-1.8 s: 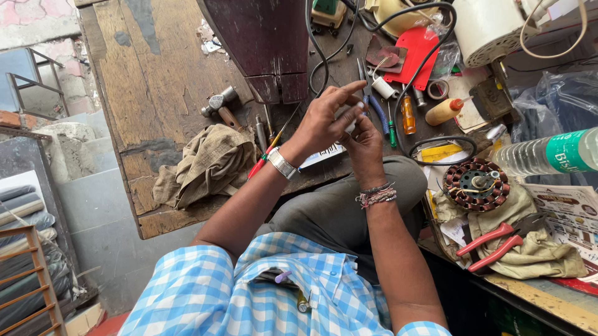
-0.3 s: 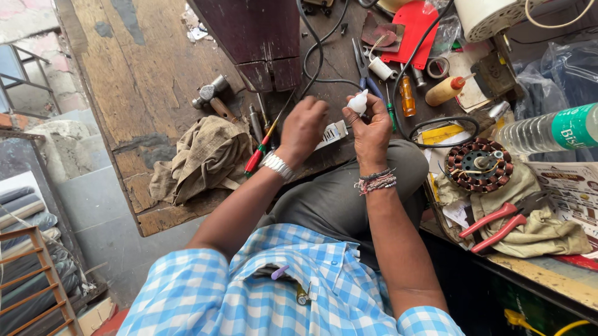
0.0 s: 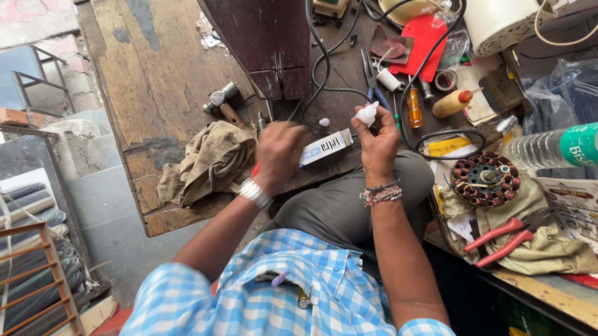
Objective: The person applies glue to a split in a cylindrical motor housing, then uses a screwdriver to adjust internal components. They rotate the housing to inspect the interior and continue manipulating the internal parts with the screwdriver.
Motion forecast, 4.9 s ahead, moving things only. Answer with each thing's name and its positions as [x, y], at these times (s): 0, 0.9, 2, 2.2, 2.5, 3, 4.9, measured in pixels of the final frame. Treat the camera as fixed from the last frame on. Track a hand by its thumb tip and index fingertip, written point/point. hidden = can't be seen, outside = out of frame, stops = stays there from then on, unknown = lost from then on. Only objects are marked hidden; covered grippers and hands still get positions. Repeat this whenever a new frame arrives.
small white glue bottle: [367, 115] [363, 115] [361, 113] [356, 115] [343, 116] [314, 93] [327, 108]
long red-handled screwdriver: [256, 169] [261, 102] [179, 64] [215, 99] [218, 105] [229, 112] hidden
left hand: [304, 140]/[301, 134] [242, 95]/[248, 92] [116, 60]/[141, 56] [185, 132]/[194, 115] [187, 143]/[196, 124] [212, 153]/[215, 135] unknown
right hand: [352, 119]/[366, 108] [349, 119]/[361, 106] [346, 120]/[358, 108] [342, 121]/[354, 108] [330, 123]/[342, 105] [303, 102]/[316, 87] [316, 115]/[330, 102]

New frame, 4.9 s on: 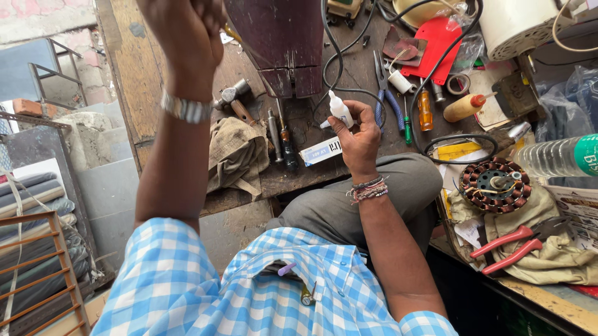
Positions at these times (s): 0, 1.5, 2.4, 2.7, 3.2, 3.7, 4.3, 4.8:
small white glue bottle: [340, 110] [335, 88] [325, 89] [325, 88] [323, 89] stops
long red-handled screwdriver: hidden [255, 123] [267, 128] [271, 127] [270, 128] stops
right hand: [329, 117]/[343, 104] [327, 94]/[340, 82] [319, 95]/[330, 81] [319, 95]/[329, 81] [316, 96]/[326, 81] stops

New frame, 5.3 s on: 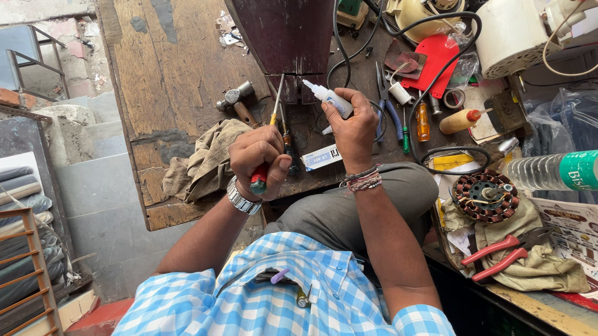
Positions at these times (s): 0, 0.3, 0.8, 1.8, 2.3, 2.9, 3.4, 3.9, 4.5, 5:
left hand: [291, 156]/[273, 165] [291, 156]/[273, 165] [289, 156]/[272, 164] [288, 155]/[271, 164] [287, 158]/[270, 165] [309, 167]/[287, 174] [306, 166]/[284, 174] stops

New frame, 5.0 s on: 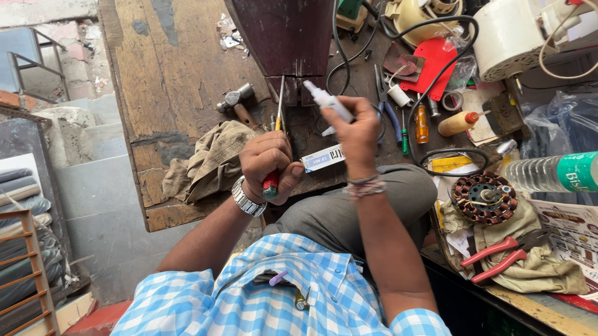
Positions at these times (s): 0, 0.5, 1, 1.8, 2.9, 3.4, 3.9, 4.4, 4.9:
small white glue bottle: [330, 103] [370, 102] [357, 112] stops
right hand: [326, 110]/[338, 100] [361, 110]/[371, 93] [350, 120]/[362, 107] [392, 119]/[402, 100] [396, 115]/[402, 102] [412, 108]/[422, 101] [421, 112]/[426, 106] [410, 132]/[412, 128] [398, 133]/[408, 126]

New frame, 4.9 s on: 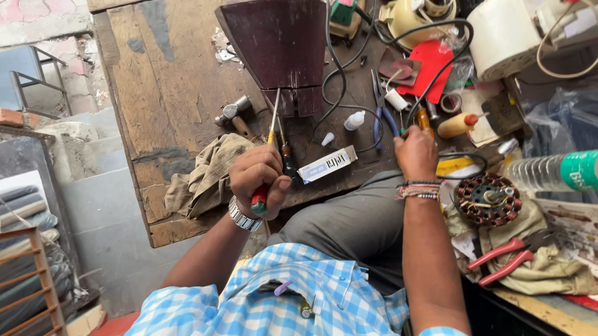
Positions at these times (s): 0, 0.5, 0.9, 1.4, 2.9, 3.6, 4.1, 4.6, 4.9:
small green screwdriver: [403, 130] [403, 130] [411, 126] [336, 80] [304, 57] [310, 50] [320, 95] [328, 127] [328, 135]
right hand: [401, 137]/[412, 130] [409, 137]/[418, 130] [411, 133]/[425, 126] [356, 72]/[356, 66] [299, 60]/[294, 39] [311, 44]/[305, 26] [319, 100]/[324, 93] [323, 128]/[330, 120] [324, 136]/[330, 129]

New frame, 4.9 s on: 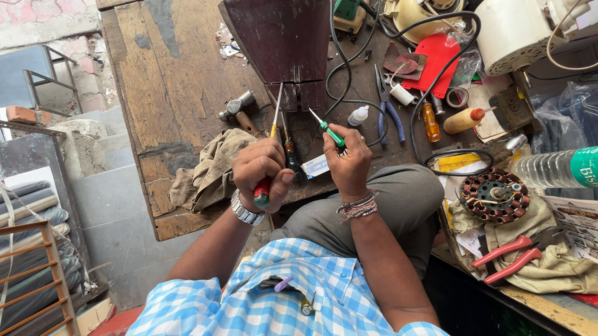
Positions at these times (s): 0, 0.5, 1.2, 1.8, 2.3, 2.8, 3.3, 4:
long red-handled screwdriver: [273, 135] [262, 122] [261, 116] [267, 130] [264, 130] [265, 128] [226, 116] [227, 123]
small green screwdriver: [329, 132] [327, 135] [327, 135] [320, 138] [300, 108] [289, 95] stops
left hand: [292, 170]/[273, 178] [270, 146]/[259, 153] [271, 141]/[257, 145] [288, 165]/[269, 165] [283, 165]/[266, 165] [283, 163]/[265, 163] [243, 157]/[231, 166] [276, 140]/[260, 132]
right hand: [326, 134]/[332, 127] [324, 140]/[330, 132] [324, 140]/[330, 132] [318, 143]/[325, 135] [296, 114]/[302, 99] [282, 116]/[287, 97] [288, 118]/[292, 97] [293, 118]/[296, 99]

